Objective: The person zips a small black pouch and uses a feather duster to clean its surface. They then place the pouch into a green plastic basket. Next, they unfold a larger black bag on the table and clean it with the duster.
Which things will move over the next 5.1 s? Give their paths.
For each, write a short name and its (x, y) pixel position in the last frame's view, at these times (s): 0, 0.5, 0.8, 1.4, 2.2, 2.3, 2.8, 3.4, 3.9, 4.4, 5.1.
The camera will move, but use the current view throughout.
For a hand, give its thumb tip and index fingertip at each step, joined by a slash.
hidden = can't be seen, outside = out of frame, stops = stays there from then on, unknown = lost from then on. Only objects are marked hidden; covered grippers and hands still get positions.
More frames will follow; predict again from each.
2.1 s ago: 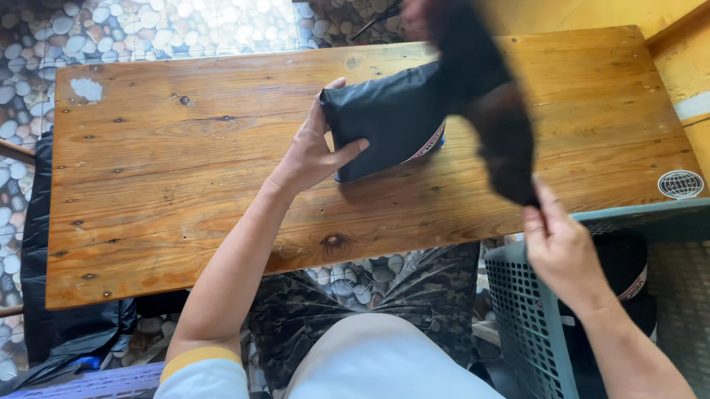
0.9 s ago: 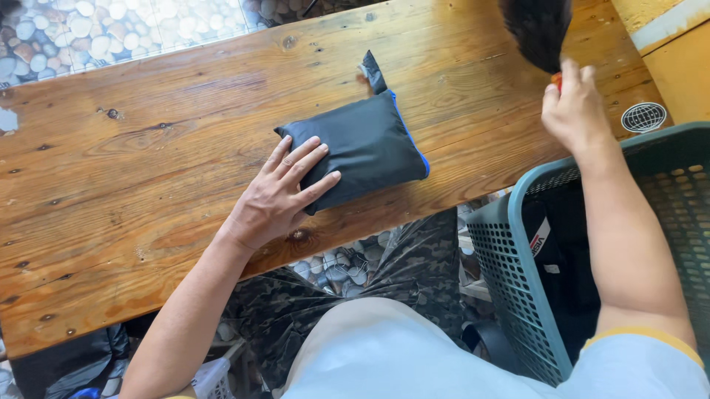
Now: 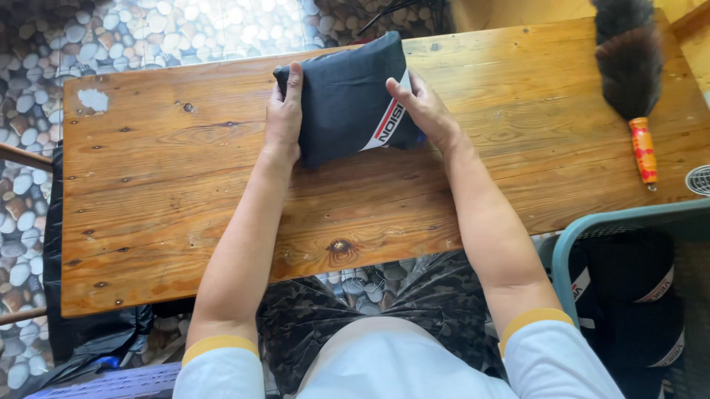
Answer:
small black VISION pouch: (346, 102) (353, 107) (359, 117) (359, 117) (358, 123) (358, 123) (358, 123) (358, 123) (367, 113) (326, 92) (349, 125)
feather duster with orange handle: (629, 69) (629, 69) (629, 69) (629, 69) (629, 69) (629, 69) (610, 56) (403, 154) (530, 123) (507, 137) (394, 177)
left hand: (295, 66)/(305, 72) (289, 73)/(301, 77) (300, 79)/(311, 83) (358, 115)/(322, 71) (338, 105)/(324, 80) (316, 92)/(299, 74) (292, 85)/(290, 84) (290, 93)/(289, 77) (363, 166)/(373, 110) (294, 60)/(296, 72) (273, 98)/(320, 105)
right hand: (389, 79)/(382, 77) (388, 99)/(390, 96) (398, 81)/(388, 90) (381, 95)/(406, 53) (389, 108)/(389, 74) (478, 77)/(509, 39) (611, 108)/(624, 113) (470, 233)/(463, 198) (533, 198)/(533, 185) (525, 211)/(522, 189) (458, 254)/(447, 219)

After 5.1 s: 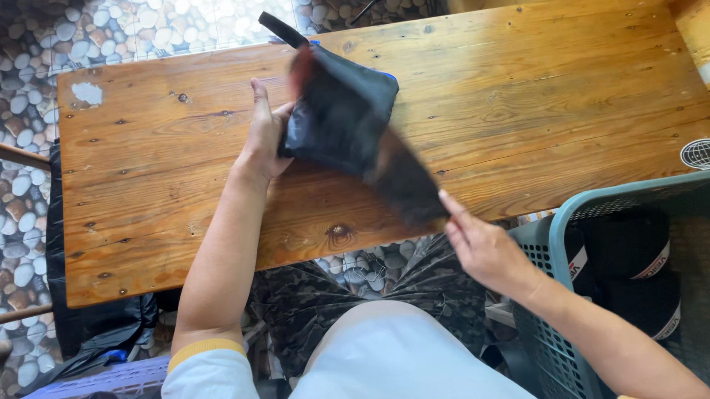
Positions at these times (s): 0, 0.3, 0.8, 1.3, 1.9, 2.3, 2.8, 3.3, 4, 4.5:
small black VISION pouch: (338, 112) (340, 107) (337, 118) (335, 77) (373, 133) (375, 127) (373, 130) (367, 93) (351, 111) (344, 117)
feather duster with orange handle: (383, 161) (367, 180) (419, 127) (503, 107) (401, 144) (529, 57) (621, 50) stops
left hand: (261, 87)/(309, 93) (264, 89)/(304, 99) (248, 92)/(320, 109) (325, 111)/(301, 69) (350, 153)/(325, 113) (348, 150)/(321, 111) (339, 141)/(314, 112) (330, 98)/(315, 90) (309, 96)/(312, 93) (293, 90)/(298, 85)
right hand: (449, 234)/(437, 201) (444, 241)/(429, 210) (448, 225)/(443, 194) (517, 177)/(517, 158) (454, 237)/(444, 201) (559, 118)/(568, 111) (617, 99)/(661, 76) (406, 86)/(426, 55) (389, 102)/(392, 73) (381, 106)/(387, 76)

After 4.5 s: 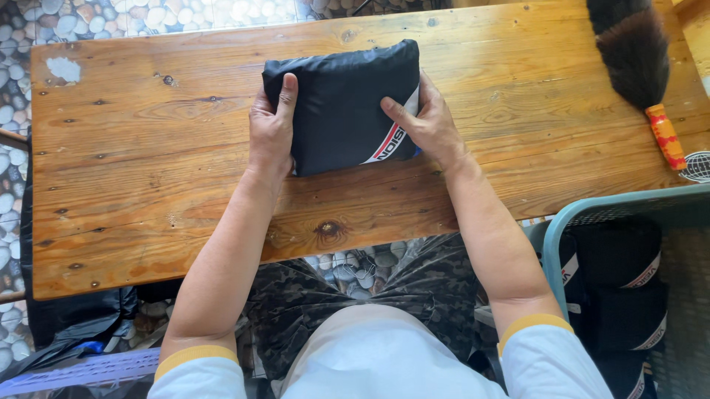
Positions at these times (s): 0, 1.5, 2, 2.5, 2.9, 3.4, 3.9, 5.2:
small black VISION pouch: (343, 110) (481, 147) (687, 313) (650, 345) (599, 346) (556, 329) (549, 323) hidden
left hand: (290, 77)/(295, 72) (405, 140)/(392, 140) (646, 275)/(612, 263) (622, 334)/(604, 304) (626, 327)/(609, 306) (644, 329)/(633, 318) (649, 314)/(645, 309) (174, 195)/(162, 182)
right hand: (383, 100)/(390, 68) (544, 160)/(531, 139) unknown

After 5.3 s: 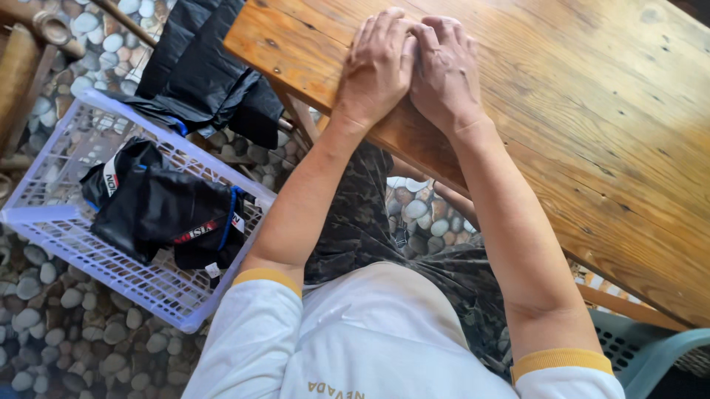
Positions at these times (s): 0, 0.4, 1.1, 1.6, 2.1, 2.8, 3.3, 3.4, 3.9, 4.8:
large folded black bag: (197, 61) (197, 61) (197, 61) (197, 61) outside outside hidden hidden (662, 53) (624, 109)
left hand: (415, 42)/(409, 20) (190, 20)/(202, 19) (235, 65)/(225, 64) (219, 62)/(190, 51) (225, 65)/(208, 61) unknown
right hand: (412, 52)/(409, 29) (409, 57)/(413, 39) (413, 56)/(415, 34) (417, 50)/(421, 22) (417, 46)/(423, 17) (414, 53)/(429, 28) (419, 106)/outside (434, 93)/outside outside (650, 155)/(685, 134)

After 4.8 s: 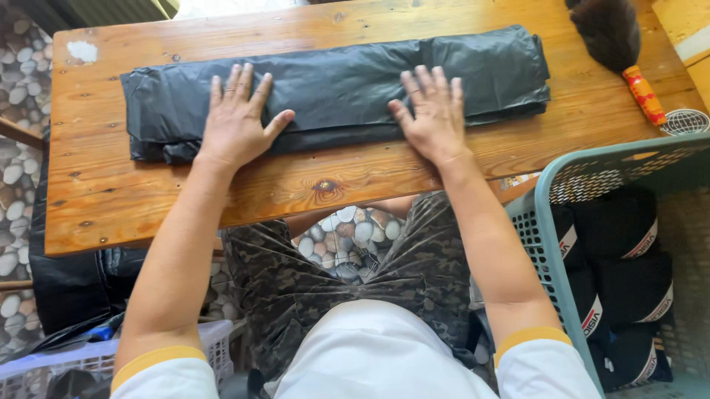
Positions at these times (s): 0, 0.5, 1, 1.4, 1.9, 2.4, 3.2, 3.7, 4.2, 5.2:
feather duster with orange handle: (608, 31) (608, 31) (607, 29) (409, 53) (363, 109) (357, 100) (312, 108) (571, 7) (594, 2) (589, 13)
large folded black bag: (336, 94) (353, 88) (353, 88) (353, 88) (353, 88) (353, 88) (353, 88) (353, 88) (353, 88) (359, 93)
left hand: (293, 113)/(270, 73) (205, 116)/(165, 90) (199, 115)/(161, 90) (170, 105)/(155, 88) (157, 98)/(143, 83) (154, 98)/(140, 79) (188, 114)/(160, 88) (192, 118)/(164, 93) (187, 89)/(159, 62) (201, 91)/(176, 71)
right hand: (391, 102)/(403, 72) (592, 77)/(628, 43) (612, 91)/(626, 96) (417, 114)/(429, 85) (367, 204)/(379, 171) (356, 200)/(368, 163) (352, 189)/(356, 159) (573, 63)/(603, 42) (559, 47)/(586, 32) (482, 51)/(498, 31)

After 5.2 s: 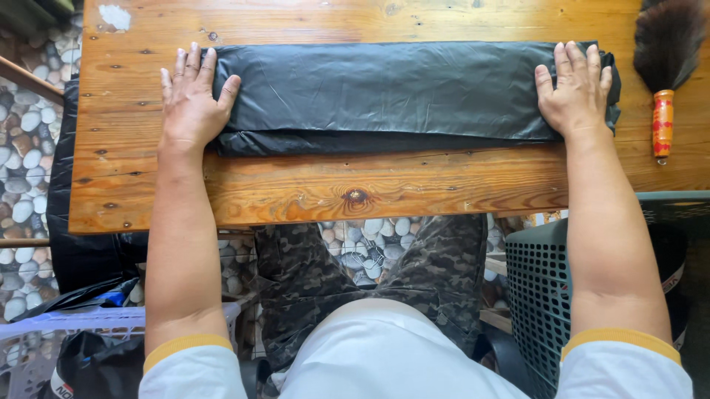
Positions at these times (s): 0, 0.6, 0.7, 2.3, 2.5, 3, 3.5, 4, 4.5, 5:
feather duster with orange handle: (668, 47) (668, 47) (668, 47) (668, 47) (668, 47) (668, 47) (668, 47) (658, 48) (433, 43) (497, 66)
large folded black bag: (399, 96) (396, 124) (394, 123) (386, 82) (385, 83) (396, 91) (407, 86) stops
left hand: (237, 78)/(212, 51) (275, 162)/(270, 122) (294, 164)/(290, 134) (253, 10)/outside (288, 47)/(268, 13) (294, 75)/(273, 40) (262, 73)/(234, 41) (218, 73)/(196, 49) (205, 62)/(194, 45) (219, 66)/(194, 41)
right hand: (538, 68)/(559, 47) (508, 175)/(507, 129) (509, 165)/(507, 136) (583, 4)/outside (504, 39)/(526, 1) (501, 56)/(513, 36) (540, 55)/(549, 35) (657, 94)/(666, 105) (432, 117)/(425, 123) (495, 156)/(487, 146)

